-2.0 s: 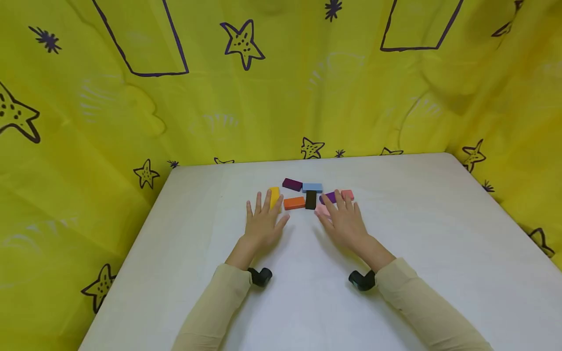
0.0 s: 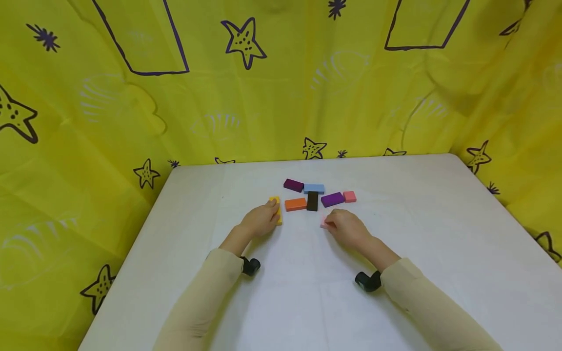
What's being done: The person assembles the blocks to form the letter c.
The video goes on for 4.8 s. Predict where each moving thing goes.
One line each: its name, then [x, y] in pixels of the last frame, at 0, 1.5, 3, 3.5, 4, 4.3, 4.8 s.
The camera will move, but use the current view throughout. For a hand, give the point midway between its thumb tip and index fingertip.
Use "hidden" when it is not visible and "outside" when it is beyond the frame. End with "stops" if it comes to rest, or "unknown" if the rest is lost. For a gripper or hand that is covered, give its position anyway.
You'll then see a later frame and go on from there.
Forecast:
long yellow block: [277, 211] [297, 240] [308, 250] stops
light pink block: [326, 223] [335, 245] [336, 261] [330, 269] [324, 272] [321, 273] [319, 276]
left hand: [283, 210] [305, 243] [316, 254] stops
right hand: [328, 226] [338, 252] [339, 267] [334, 275] [328, 279] [326, 279] [322, 283]

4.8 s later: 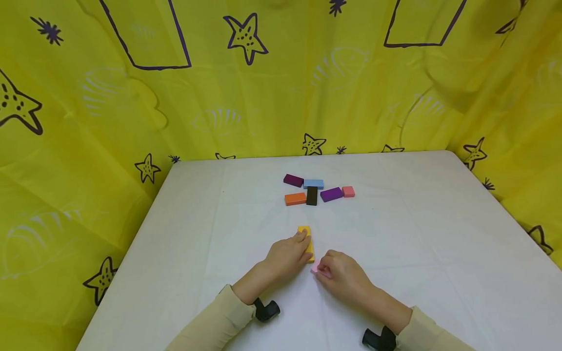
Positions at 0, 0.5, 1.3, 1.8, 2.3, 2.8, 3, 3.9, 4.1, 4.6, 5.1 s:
bright purple block: [331, 194] [331, 194] [331, 194] [331, 194] [331, 194] [331, 194] [328, 195] [325, 202] [322, 208] [318, 212] [317, 213]
right hand: [322, 275] [319, 276] [317, 272] [317, 240] [323, 216] [331, 202] [334, 198] [332, 206] [330, 210] [324, 214] [323, 215]

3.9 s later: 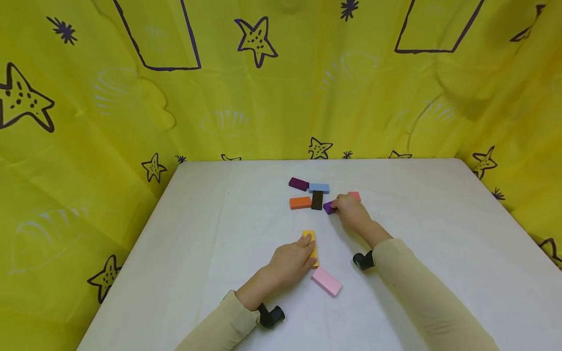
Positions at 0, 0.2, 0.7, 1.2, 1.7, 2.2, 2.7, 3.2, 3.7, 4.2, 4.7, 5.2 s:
bright purple block: [331, 207] [328, 212] [323, 217] [323, 218] [319, 219] stops
right hand: [338, 211] [335, 215] [329, 219] [328, 219] [325, 220] [323, 222] [322, 223] [320, 224] [320, 224] [319, 225] [319, 226] [320, 219]

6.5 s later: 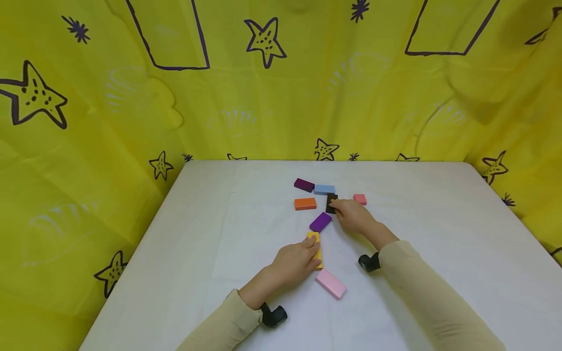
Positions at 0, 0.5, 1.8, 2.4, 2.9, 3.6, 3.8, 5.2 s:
light pink block: [331, 284] [331, 284] [331, 284] [331, 284] [340, 290] stops
black block: [331, 203] [342, 212] [349, 222] [349, 222] [349, 223] [349, 223] [349, 223] [356, 253]
left hand: [325, 254] [324, 254] [326, 254] [344, 287] [342, 293] stops
right hand: [336, 208] [348, 217] [355, 230] [355, 230] [354, 230] [354, 231] [354, 231] [362, 259]

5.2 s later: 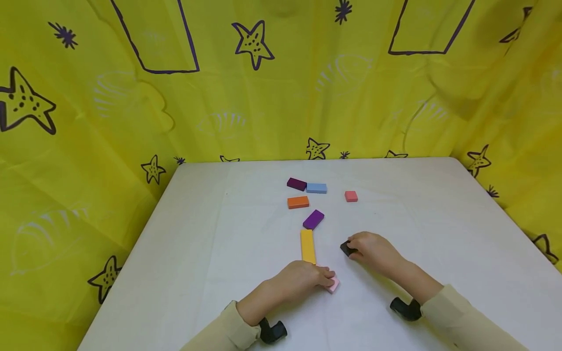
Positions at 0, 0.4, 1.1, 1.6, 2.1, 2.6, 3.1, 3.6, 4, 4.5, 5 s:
black block: [348, 249] [349, 257] [349, 268] [348, 275] [348, 280] [348, 284] [348, 287] stops
right hand: [354, 254] [355, 264] [356, 275] [355, 283] [356, 290] [355, 295] [354, 298] [354, 300] [354, 301] [353, 300] [350, 296]

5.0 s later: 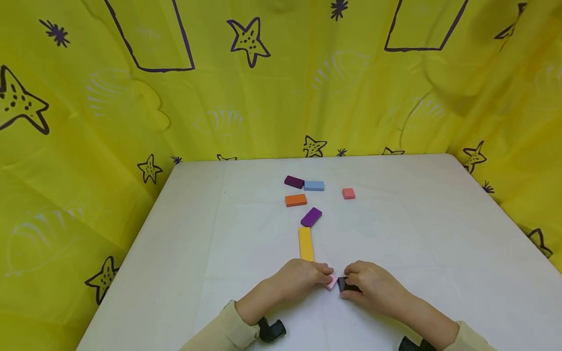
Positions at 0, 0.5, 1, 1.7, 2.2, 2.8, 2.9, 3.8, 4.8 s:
orange block: [296, 200] [296, 200] [296, 200] [296, 200] [294, 200] [294, 200] [297, 199] [315, 201] [323, 204]
left hand: [333, 284] [330, 267] [320, 240] [320, 223] stops
right hand: [348, 293] [342, 266] [336, 231] [315, 203] [302, 202] [302, 206] [305, 205] [324, 206] [330, 211]

